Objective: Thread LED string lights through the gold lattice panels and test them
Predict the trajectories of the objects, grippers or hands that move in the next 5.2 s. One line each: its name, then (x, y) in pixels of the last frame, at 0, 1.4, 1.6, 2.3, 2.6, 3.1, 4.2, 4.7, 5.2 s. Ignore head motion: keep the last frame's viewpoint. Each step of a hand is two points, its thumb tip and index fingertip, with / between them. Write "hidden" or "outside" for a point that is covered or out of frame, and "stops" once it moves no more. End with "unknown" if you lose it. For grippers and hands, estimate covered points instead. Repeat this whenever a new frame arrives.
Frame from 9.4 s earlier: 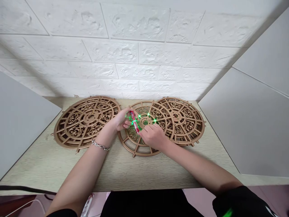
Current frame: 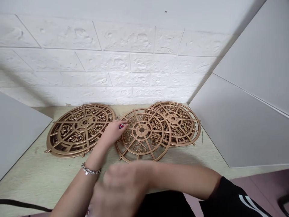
red AA battery: (121, 126) (115, 128) (116, 129) (120, 131) (121, 130) (121, 130) (118, 134) stops
left hand: (127, 125)/(127, 124) (125, 120)/(125, 119) (127, 120)/(126, 123) (123, 121)/(126, 127) (116, 118)/(124, 131) (119, 119)/(124, 132) (120, 121)/(118, 127) (121, 122)/(119, 127) (118, 122)/(115, 125)

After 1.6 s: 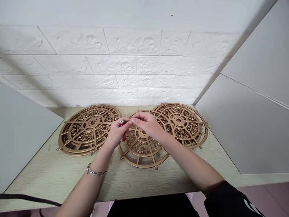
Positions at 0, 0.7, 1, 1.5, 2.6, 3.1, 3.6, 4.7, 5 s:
red AA battery: (122, 130) (126, 131) (127, 130) (127, 130) (124, 134) (125, 135) (124, 133) (127, 133) (127, 131)
left hand: (133, 121)/(132, 123) (129, 122)/(132, 128) (123, 119)/(129, 132) (126, 119)/(130, 132) (126, 122)/(124, 127) (127, 122)/(125, 127) (124, 122)/(121, 125) (125, 123)/(122, 125) (125, 122)/(125, 124)
right hand: (131, 121)/(131, 123) (130, 122)/(134, 127) (128, 126)/(132, 130) (130, 127)/(133, 131) (131, 129)/(129, 129) (131, 130)/(131, 130) (133, 135)/(133, 136) (132, 142)/(137, 141) (134, 139)/(136, 139)

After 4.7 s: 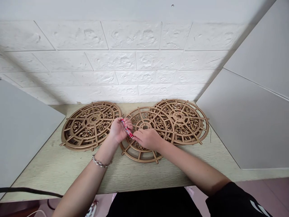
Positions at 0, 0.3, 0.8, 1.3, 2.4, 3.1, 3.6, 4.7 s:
red AA battery: (127, 129) (127, 127) (128, 126) (127, 127) (128, 128) (128, 128) (111, 120) (111, 123)
round gold lattice panel: (146, 131) (146, 131) (146, 131) (146, 131) (146, 131) (146, 131) (144, 130) (167, 117)
left hand: (125, 120)/(122, 121) (125, 118)/(125, 120) (124, 116)/(125, 122) (122, 116)/(123, 121) (126, 116)/(126, 122) (125, 116)/(125, 123) (99, 112)/(109, 113) (109, 112)/(109, 114)
right hand: (133, 137)/(137, 137) (134, 135)/(136, 135) (135, 134)/(136, 135) (138, 130)/(140, 132) (133, 138)/(135, 137) (133, 138)/(137, 137) (149, 121)/(148, 118) (181, 119)/(180, 121)

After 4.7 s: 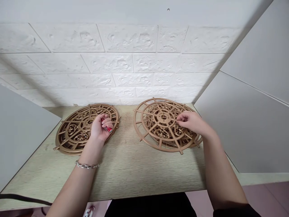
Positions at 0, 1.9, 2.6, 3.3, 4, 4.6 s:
red AA battery: (107, 126) (94, 145) (150, 149) (143, 129) (143, 129) (135, 124)
round gold lattice panel: (164, 121) (177, 121) stops
round gold lattice panel: (89, 125) (83, 104) (142, 134) (142, 137) (142, 144) (142, 144)
left hand: (106, 115)/(105, 117) (94, 136)/(91, 132) (156, 149)/(150, 144) (147, 130)/(142, 135) (147, 131)/(143, 135) (146, 123)/(145, 126)
right hand: (178, 123)/(178, 124) (164, 113)/(158, 116) (160, 122)/(159, 120) (163, 122)/(168, 127) (157, 124)/(157, 128) (153, 128)/(155, 131)

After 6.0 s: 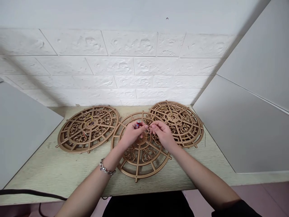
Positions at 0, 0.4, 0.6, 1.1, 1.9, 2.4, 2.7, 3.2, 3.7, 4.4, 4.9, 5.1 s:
red AA battery: (138, 125) (137, 126) (137, 126) (140, 136) (143, 134) (137, 135) (130, 130) (133, 130) (133, 131) (135, 130) stops
left hand: (150, 125)/(146, 128) (149, 125)/(146, 128) (147, 124)/(145, 128) (145, 125)/(146, 134) (147, 124)/(145, 135) (141, 122)/(139, 130) (129, 116)/(128, 121) (131, 118)/(129, 121) (132, 119)/(131, 123) (131, 117)/(133, 123) (133, 117)/(138, 126) (132, 115)/(133, 130)
right hand: (152, 125)/(150, 127) (149, 128)/(147, 130) (149, 126)/(148, 129) (148, 129)/(146, 129) (146, 131)/(145, 133) (158, 120)/(151, 123) (157, 121)/(152, 129) (136, 146)/(144, 146) (138, 144)/(140, 143) (140, 141)/(142, 142) (141, 142)/(142, 142) (140, 141)/(142, 139)

